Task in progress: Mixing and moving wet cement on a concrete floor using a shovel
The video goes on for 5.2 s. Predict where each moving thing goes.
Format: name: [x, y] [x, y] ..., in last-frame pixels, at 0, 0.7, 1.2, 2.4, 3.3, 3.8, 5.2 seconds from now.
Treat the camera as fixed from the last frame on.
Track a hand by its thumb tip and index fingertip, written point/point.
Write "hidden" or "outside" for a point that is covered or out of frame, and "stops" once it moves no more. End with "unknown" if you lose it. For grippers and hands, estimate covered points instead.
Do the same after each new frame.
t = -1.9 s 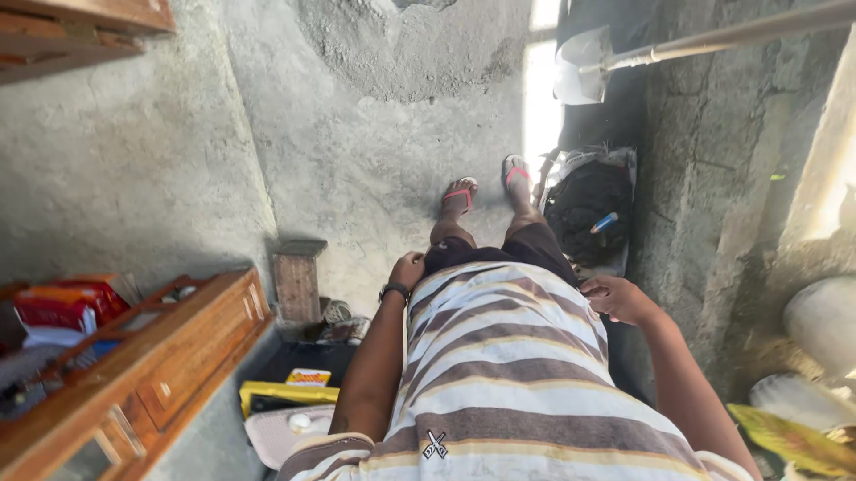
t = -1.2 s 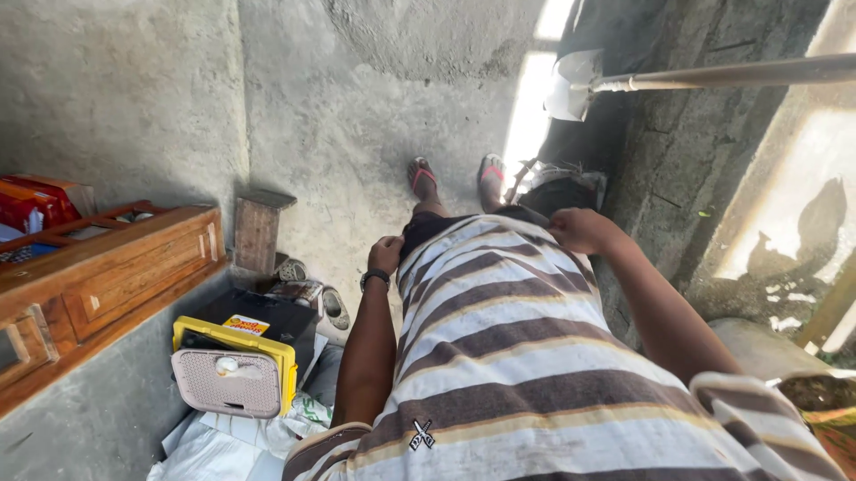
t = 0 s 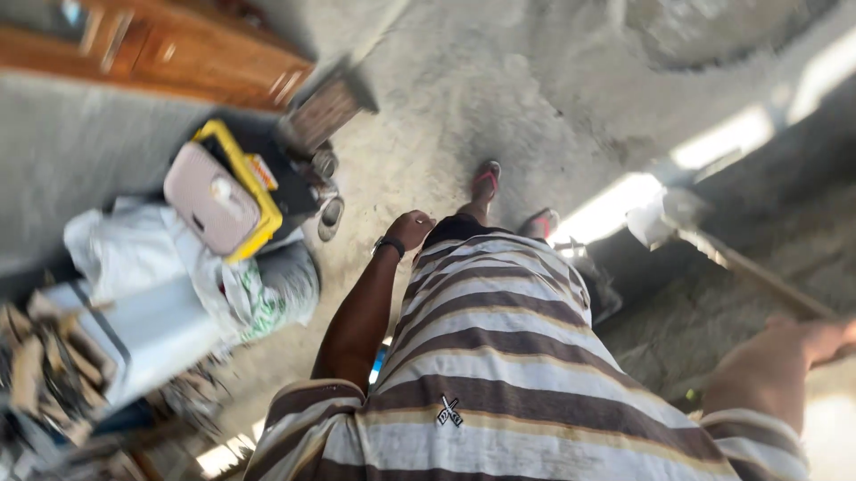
long shovel with blue handle: [762, 281] [450, 191] [448, 217] [561, 195] [577, 180] [512, 205] [575, 140]
left hand: [435, 221]/[431, 222] [154, 204]/[112, 172] [352, 332]/[349, 326] [524, 318]/[525, 321] [516, 334]/[514, 337] [505, 309]/[503, 318] [501, 263]/[499, 264]
right hand: outside/[849, 239] [467, 186]/[459, 171] [419, 227]/[413, 218] [535, 184]/[534, 181] [532, 171]/[529, 170] [494, 193]/[489, 191] [548, 122]/[545, 121]

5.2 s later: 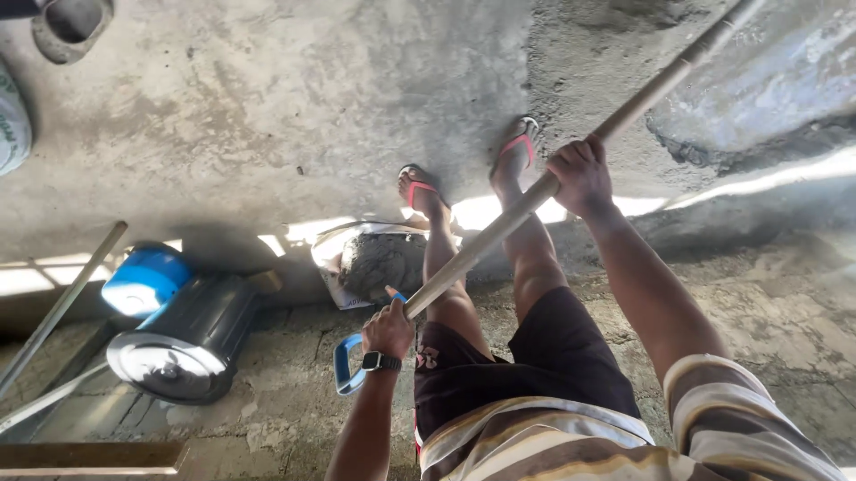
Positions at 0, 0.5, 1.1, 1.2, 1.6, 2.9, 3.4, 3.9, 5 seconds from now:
long shovel with blue handle: [551, 183] [481, 163] [584, 91] [602, 87] [622, 109] [620, 42] [689, 10] [684, 44] [371, 180]
left hand: [407, 319]/[401, 312] [408, 336]/[401, 334] [474, 233]/[475, 233] [476, 230]/[476, 230] [465, 253]/[455, 240] [531, 180]/[510, 177] [512, 150]/[502, 139] [464, 172]/[460, 160] [260, 368]/[255, 370]
right hand: [553, 170]/[553, 171] [465, 150]/[474, 154] [595, 90]/[586, 78] [600, 90]/[593, 71] [613, 101]/[619, 95] unknown

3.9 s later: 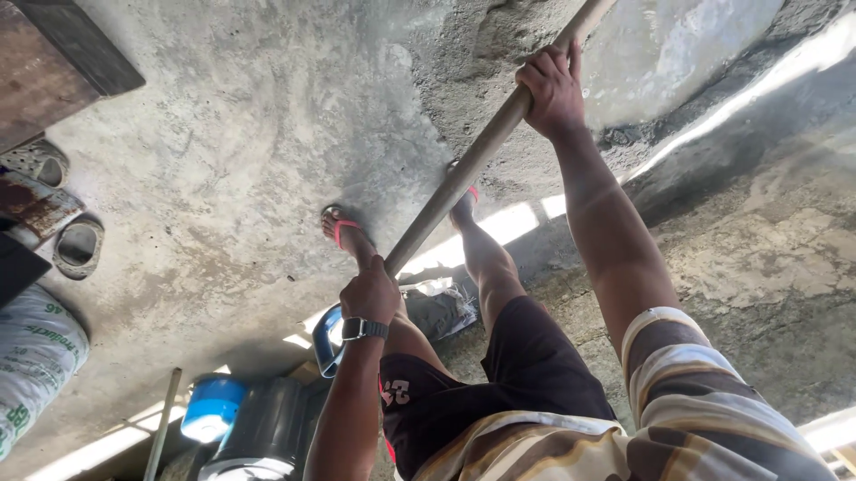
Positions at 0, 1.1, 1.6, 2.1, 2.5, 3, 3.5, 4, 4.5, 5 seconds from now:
long shovel with blue handle: [515, 110] [342, 278] [430, 309] [455, 320] [462, 325] [392, 267] [436, 274] [436, 289] [369, 236] [252, 70]
left hand: [385, 278]/[379, 269] [309, 472]/[306, 475] [404, 467]/[405, 463] outside outside [409, 428]/[408, 426] [396, 432]/[395, 423] [348, 465]/[340, 459] [102, 430]/[96, 410] outside
right hand: [521, 84]/[519, 81] [330, 301]/[331, 305] [422, 322]/[420, 324] [438, 340]/[436, 344] [439, 352]/[431, 351] [371, 285]/[382, 285] [421, 279]/[426, 279] [419, 308]/[418, 315] [427, 265]/[447, 271] [376, 130]/[325, 92]

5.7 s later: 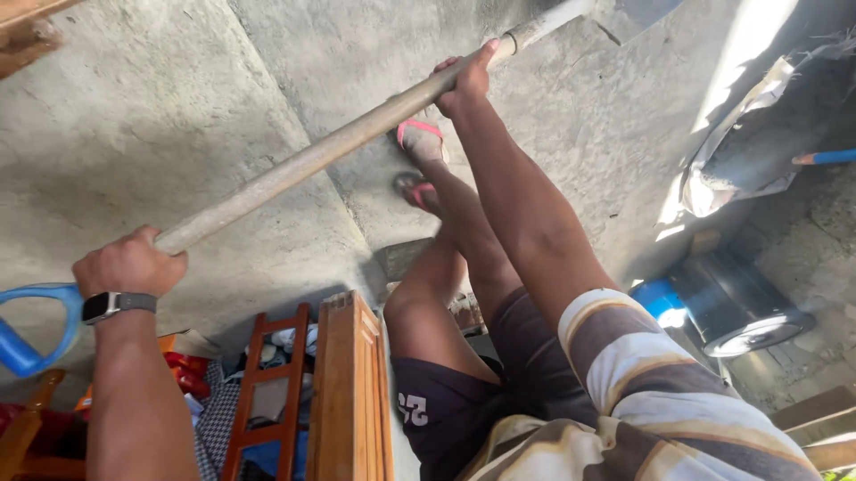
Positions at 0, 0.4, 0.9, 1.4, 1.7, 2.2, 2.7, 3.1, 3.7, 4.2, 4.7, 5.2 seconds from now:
long shovel with blue handle: [368, 127] [386, 152] [374, 96] [363, 165] [368, 162] [464, 98] [531, 103] [548, 85] [535, 180] [543, 108] [638, 139] [681, 138]
left hand: [185, 261]/[160, 237] [160, 325]/[142, 307] [91, 326]/[64, 275] [69, 316]/[55, 273] [127, 270]/[107, 246] [275, 246]/[250, 223] [305, 332]/[288, 309] [294, 350]/[281, 341] [308, 359]/[277, 335] [420, 260]/[400, 243] [505, 323]/[479, 307] [527, 354]/[519, 354]
right hand: [496, 41]/[458, 64] [511, 34]/[479, 61] outside [527, 102]/[475, 101] [479, 128]/[444, 125] [614, 11]/[567, 18] outside/[608, 11] outside [660, 98]/[624, 112] [664, 8]/[615, 26] [749, 8]/[692, 40] outside/[737, 16]

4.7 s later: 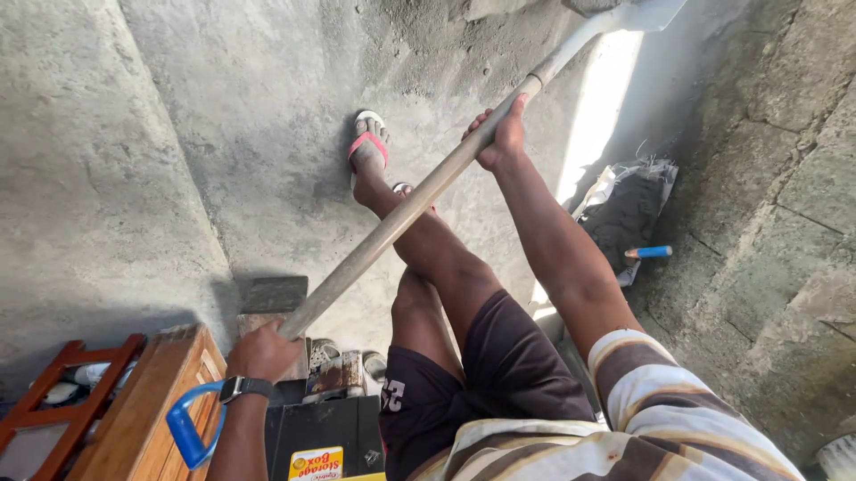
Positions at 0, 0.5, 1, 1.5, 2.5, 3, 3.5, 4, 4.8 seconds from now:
long shovel with blue handle: [441, 178] [454, 169] [445, 235] [456, 191] [601, 157] [614, 154] [606, 222] [567, 192] [697, 120]
left hand: [301, 339]/[284, 323] [312, 373]/[307, 374] [286, 388]/[272, 373] [338, 301]/[328, 296] [529, 353]/[505, 343] [535, 369]/[526, 370] [515, 394]/[505, 387] [490, 328]/[476, 327] [649, 319]/[619, 317]
right hand: [524, 97]/[489, 113] [541, 69]/[498, 88] [541, 166]/[506, 171] [540, 134]/[512, 136] [673, 34]/[627, 63] [681, 25]/[634, 63] [677, 112]/[635, 144] [620, 111]/[594, 133] outside/[711, 15]

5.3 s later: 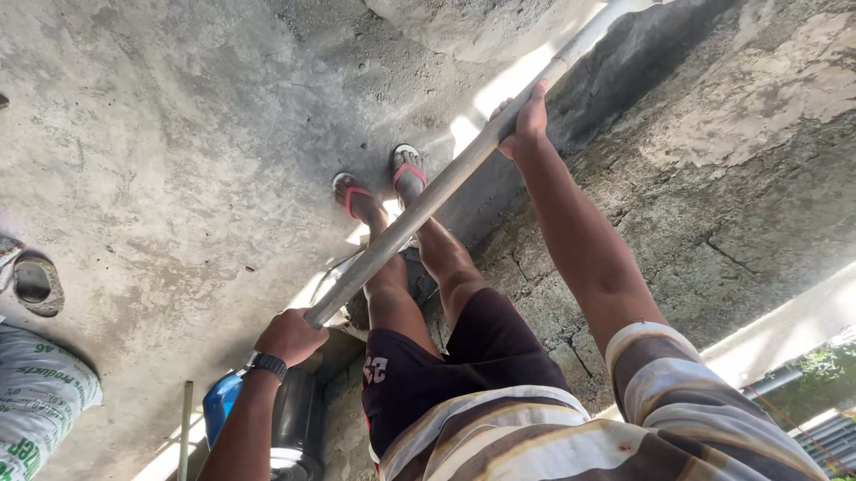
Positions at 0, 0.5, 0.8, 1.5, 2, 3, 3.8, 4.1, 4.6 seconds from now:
long shovel with blue handle: [461, 167] [407, 228] [378, 219] [489, 147] [509, 136] [436, 211] [525, 102] [569, 97] [577, 96]
left hand: [320, 334]/[319, 323] [231, 351]/[230, 346] [221, 316]/[204, 306] [370, 282]/[359, 284] [398, 302]/[395, 299] [284, 334]/[282, 322] [425, 234]/[414, 230] [462, 258]/[450, 250] [476, 284]/[471, 280]
right hand: [546, 81]/[512, 98] [476, 186]/[444, 195] [450, 189]/[420, 194] [567, 75]/[532, 94] [588, 44]/[553, 69] [497, 166]/[462, 164] [602, 25]/[566, 46] [640, 4]/[602, 34] outside/[605, 23]

